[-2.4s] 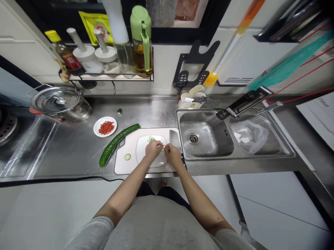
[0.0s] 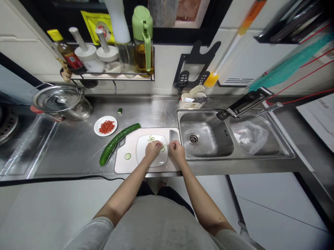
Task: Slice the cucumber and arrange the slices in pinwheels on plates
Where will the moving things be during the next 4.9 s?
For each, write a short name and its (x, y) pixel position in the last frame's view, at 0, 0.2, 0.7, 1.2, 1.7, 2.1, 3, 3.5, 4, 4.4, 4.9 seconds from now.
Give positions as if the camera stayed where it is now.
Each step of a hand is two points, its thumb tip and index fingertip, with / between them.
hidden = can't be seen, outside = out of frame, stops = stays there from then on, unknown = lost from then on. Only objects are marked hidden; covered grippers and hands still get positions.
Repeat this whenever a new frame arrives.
thin cucumber slice: hidden hidden hidden hidden (127, 156) (127, 156) (140, 155) (146, 153) (147, 154) (150, 154) (150, 156)
left hand: (161, 146)/(162, 145) (161, 146)/(162, 145) (153, 144)/(154, 141) (141, 155)/(142, 152) (126, 157)/(124, 154) (126, 157)/(124, 154) (140, 156)/(138, 154) (143, 152)/(144, 153) (146, 150)/(146, 151) (149, 153)/(146, 148) (150, 158)/(149, 151)
right hand: (172, 144)/(170, 145) (169, 144)/(169, 145) (165, 145)/(167, 145) (166, 144)/(167, 146) (165, 151)/(167, 154) (161, 155)/(163, 157) (143, 155)/(142, 154) (149, 152)/(148, 153) (149, 153)/(149, 155) (153, 154)/(153, 157) (154, 158)/(154, 162)

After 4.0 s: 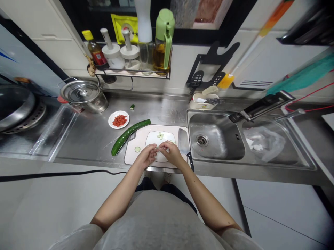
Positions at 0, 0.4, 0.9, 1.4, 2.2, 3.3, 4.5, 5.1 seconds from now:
thin cucumber slice: (158, 149) (160, 149) (159, 151) (160, 153) (160, 154) stops
left hand: (156, 144)/(156, 146) (159, 148)/(156, 143) (159, 153)/(158, 147) (157, 155)/(160, 151) (158, 154)/(159, 152) (160, 157)/(155, 157) (159, 159)/(156, 158) (136, 152)/(133, 148)
right hand: (160, 148)/(159, 149) (163, 149)/(162, 152) (162, 154)/(163, 157) (162, 155)/(162, 157) (162, 156)/(162, 156) (160, 155)/(161, 156) (160, 156)/(161, 156) (182, 144)/(181, 146)

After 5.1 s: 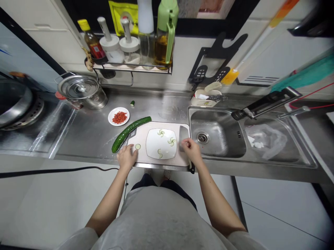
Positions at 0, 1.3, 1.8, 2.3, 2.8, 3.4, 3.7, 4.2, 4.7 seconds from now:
thin cucumber slice: (138, 147) (138, 147) (139, 146) (148, 146) (153, 147) (159, 150) stops
left hand: (136, 150)/(134, 145) (136, 147)/(137, 145) (136, 147)/(137, 146) (146, 147)/(145, 144) (151, 142)/(155, 146) (159, 151)/(157, 148) (158, 153)/(158, 153) stops
right hand: (183, 142)/(182, 143) (179, 146)/(179, 148) (178, 147)/(178, 149) (156, 148)/(155, 145) (157, 146)/(155, 147) (162, 148)/(161, 150) (162, 150)/(163, 153) stops

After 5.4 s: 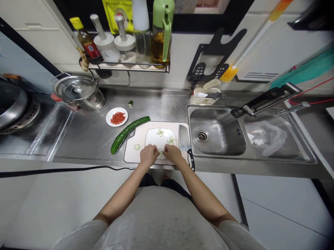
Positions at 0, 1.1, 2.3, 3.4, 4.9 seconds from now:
thin cucumber slice: hidden hidden (139, 146) (151, 144) (149, 139)
left hand: (158, 152)/(156, 152) (151, 148)/(151, 146) (136, 148)/(137, 146) (148, 142)/(147, 143) (148, 139)/(150, 134)
right hand: (165, 151)/(166, 151) (170, 149)/(171, 151) (166, 149)/(167, 153) (154, 142)/(152, 144) (151, 139)/(152, 141)

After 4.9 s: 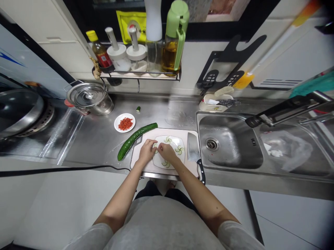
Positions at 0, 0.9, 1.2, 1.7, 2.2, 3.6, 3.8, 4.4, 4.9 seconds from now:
left hand: (155, 148)/(158, 142) (156, 147)/(156, 140) (156, 147)/(155, 144) (157, 147)/(157, 144) (152, 145)/(153, 144) (144, 155)/(142, 153) (144, 155)/(143, 153) stops
right hand: (158, 147)/(159, 150) (159, 150)/(160, 151) (157, 151)/(159, 150) (158, 152)/(160, 150) (160, 151)/(161, 151) (162, 178)/(163, 181) (161, 178)/(162, 181) (162, 175)/(163, 178) (160, 170)/(161, 172)

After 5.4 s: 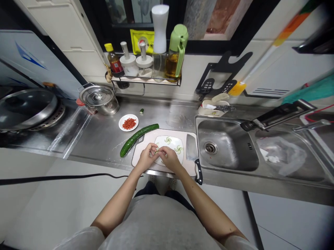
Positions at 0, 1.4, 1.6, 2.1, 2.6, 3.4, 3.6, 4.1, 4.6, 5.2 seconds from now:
left hand: (160, 154)/(157, 147) (162, 149)/(158, 141) (160, 150)/(158, 144) (156, 149)/(156, 145) stops
right hand: (160, 152)/(158, 152) (163, 150)/(163, 152) (163, 150)/(162, 152) (161, 147)/(159, 147) stops

